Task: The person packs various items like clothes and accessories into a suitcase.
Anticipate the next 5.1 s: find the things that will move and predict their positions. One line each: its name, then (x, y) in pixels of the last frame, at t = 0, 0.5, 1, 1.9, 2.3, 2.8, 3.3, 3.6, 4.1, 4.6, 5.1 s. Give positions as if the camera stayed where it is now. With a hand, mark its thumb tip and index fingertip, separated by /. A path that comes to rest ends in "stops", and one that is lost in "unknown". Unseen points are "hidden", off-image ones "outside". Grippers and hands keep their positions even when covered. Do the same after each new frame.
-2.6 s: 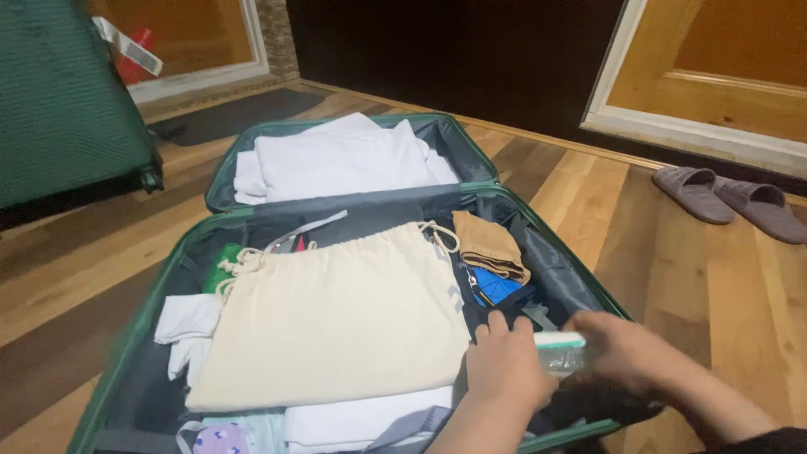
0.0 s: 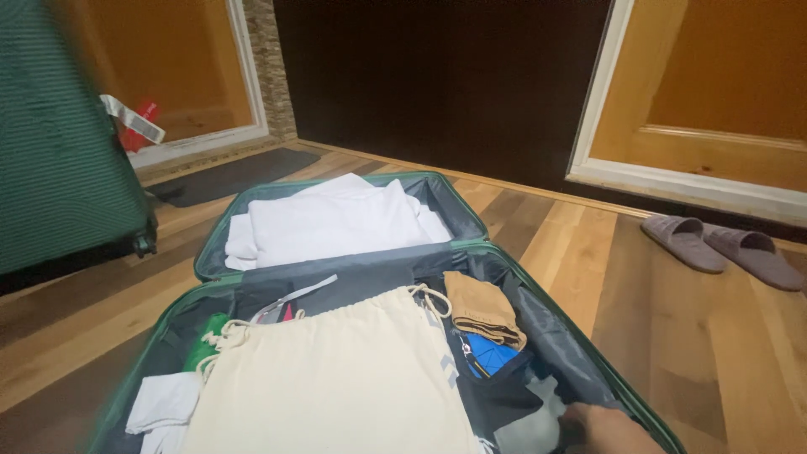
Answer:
translucent grey spray bottle: (530, 430) (531, 424) (518, 411) (533, 435) outside hidden hidden hidden hidden hidden hidden
right hand: (575, 448)/(567, 424) (538, 444)/(555, 395) (550, 421)/(537, 372) (529, 383)/(532, 318) (530, 263)/(568, 195) (325, 396)/(326, 313) (332, 363)/(335, 305) (333, 359)/(346, 304) (333, 364)/(354, 312) (359, 354)/(382, 310) (385, 328)/(411, 286)

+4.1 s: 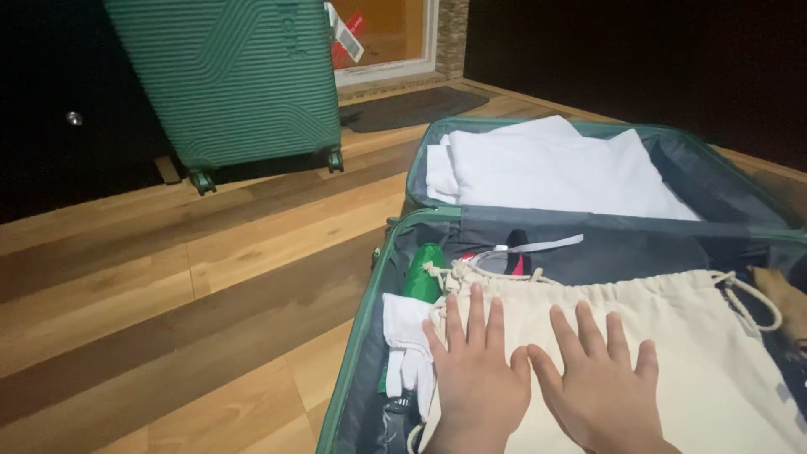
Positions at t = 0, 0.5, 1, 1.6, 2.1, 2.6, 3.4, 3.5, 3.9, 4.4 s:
left hand: (521, 353)/(491, 300) (506, 359)/(472, 307) (505, 353)/(469, 295) (478, 327)/(446, 280) (481, 326)/(443, 289) (505, 298)/(481, 264) (510, 293)/(484, 289) (508, 291)/(482, 291) (506, 275)/(480, 273) (572, 296)/(546, 265)
right hand: (532, 358)/(558, 308) (558, 355)/(584, 312) (595, 336)/(632, 295) (492, 321)/(516, 284) (495, 312)/(505, 282) (543, 280)/(557, 263) (584, 283)/(602, 259) (584, 285)/(615, 255) (617, 266)/(635, 266) (611, 295)/(628, 274)

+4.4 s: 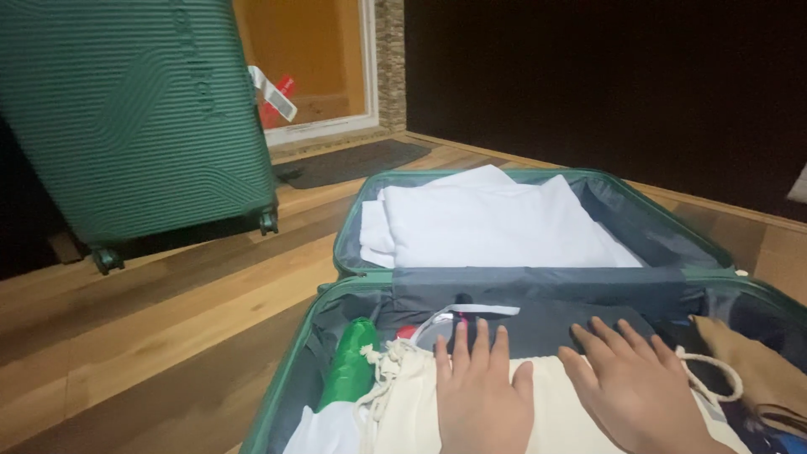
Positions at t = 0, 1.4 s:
left hand: (529, 368)/(498, 331) (525, 388)/(479, 329)

